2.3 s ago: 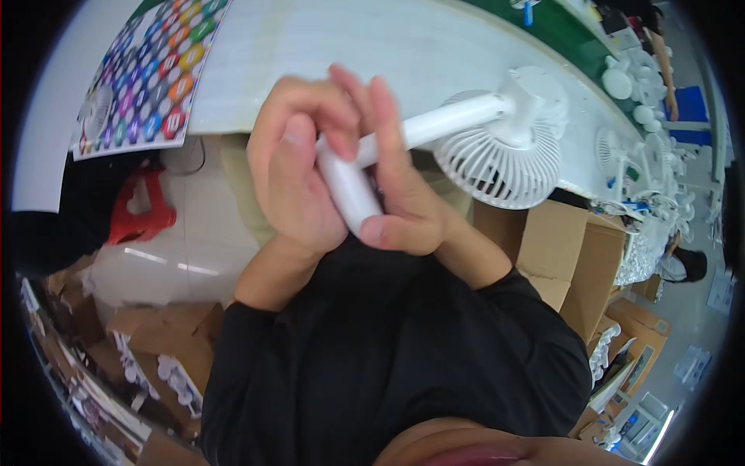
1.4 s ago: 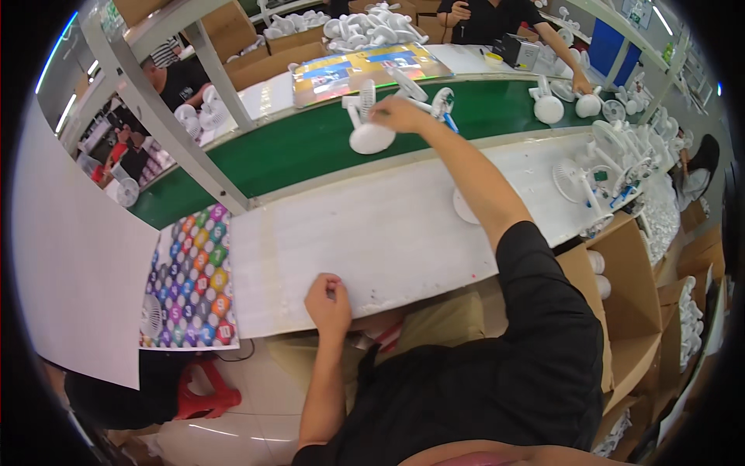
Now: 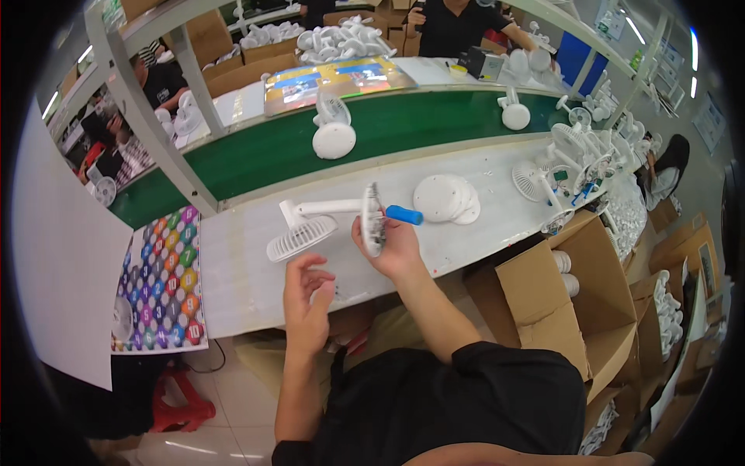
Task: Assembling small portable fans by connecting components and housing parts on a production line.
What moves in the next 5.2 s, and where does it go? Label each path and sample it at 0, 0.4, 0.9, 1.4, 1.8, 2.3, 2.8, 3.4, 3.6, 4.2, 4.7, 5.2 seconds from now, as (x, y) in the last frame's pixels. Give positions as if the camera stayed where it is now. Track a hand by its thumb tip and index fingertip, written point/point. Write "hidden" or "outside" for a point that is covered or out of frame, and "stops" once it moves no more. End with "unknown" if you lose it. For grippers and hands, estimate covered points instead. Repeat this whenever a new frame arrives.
white portable fan with circuit boards: (340, 218) (318, 263) (298, 281) (303, 284) (300, 287) (307, 278) (306, 288) (281, 290) (278, 295) (283, 286) (294, 263) (297, 268)
blue cylindrical battery: (404, 214) (375, 251) (375, 278) (316, 338) (325, 331) (342, 325) (330, 333) (319, 327) (315, 331) (323, 320) (328, 296) (356, 239)
left hand: (329, 289)/(319, 258) (327, 283)/(300, 250) (282, 298)/(274, 275) (288, 276)/(291, 263) (281, 296)/(273, 281) (323, 303)/(316, 297) (313, 313)/(306, 308) (272, 288)/(265, 275) (271, 295)/(261, 277) (267, 294)/(269, 282) (273, 279)/(272, 268) (289, 283)/(286, 275)
right hand: (381, 208)/(372, 199) (352, 247)/(333, 230) (338, 299)/(323, 271) (358, 257)/(345, 228) (342, 264)/(326, 252) (358, 253)/(348, 234) (346, 269)/(333, 260) (296, 277)/(281, 270) (285, 281)/(272, 279) (284, 273)/(272, 250) (359, 296)/(350, 302) (354, 257)/(360, 241)

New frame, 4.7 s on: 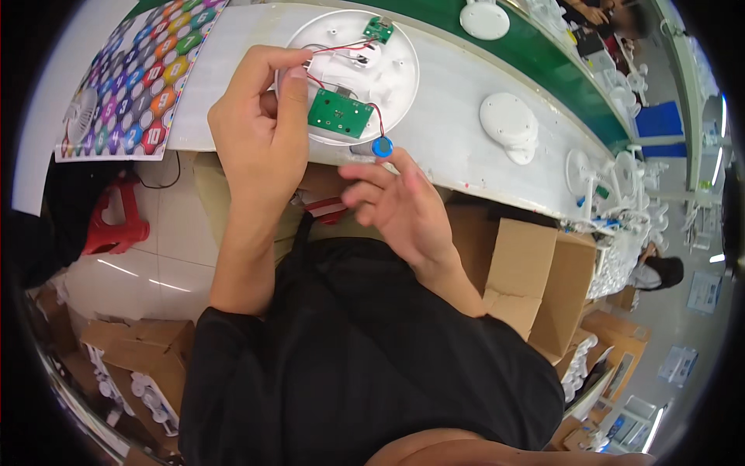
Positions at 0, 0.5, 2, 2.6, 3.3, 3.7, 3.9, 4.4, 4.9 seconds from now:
white portable fan with circuit boards: (353, 77) (364, 84) (305, 81) (315, 92) (303, 97) (306, 97) (303, 105) (299, 116) (297, 117)
blue cylindrical battery: (377, 147) (476, 98) (294, 83) (308, 100) hidden hidden hidden hidden hidden
round white base cover: (508, 120) (508, 120) (508, 120) (492, 108) (341, 137) (319, 146) (310, 156) (308, 166) (304, 166)
left hand: (305, 85)/(314, 70) (328, 101)/(331, 88) (240, 89)/(249, 78) (253, 100)/(240, 67) (259, 151)/(236, 117) (252, 186)/(232, 136) (253, 196)/(226, 140) (254, 193)/(229, 138) (248, 197)/(225, 134)
right hand: (400, 167)/(384, 168) (446, 117)/(468, 103) (479, 110)/(488, 83) (490, 121)/(511, 104) (376, 152)/(404, 96) (341, 162)/(372, 95) (330, 178)/(352, 105) (326, 187)/(346, 111) (328, 191)/(349, 112)

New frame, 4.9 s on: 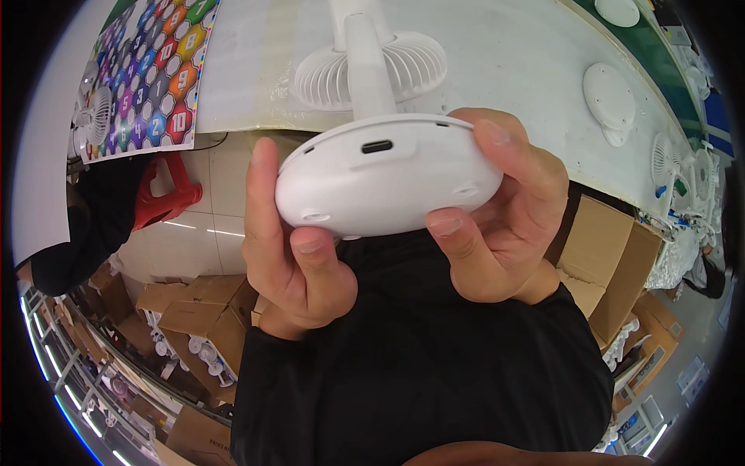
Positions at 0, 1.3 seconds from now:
white portable fan with circuit boards: (375, 111) (530, 160)
round white base cover: (389, 181) (431, 332)
left hand: (309, 245)/(258, 138) (289, 329)/(423, 210)
right hand: (427, 224)/(475, 118) (439, 235)/(398, 104)

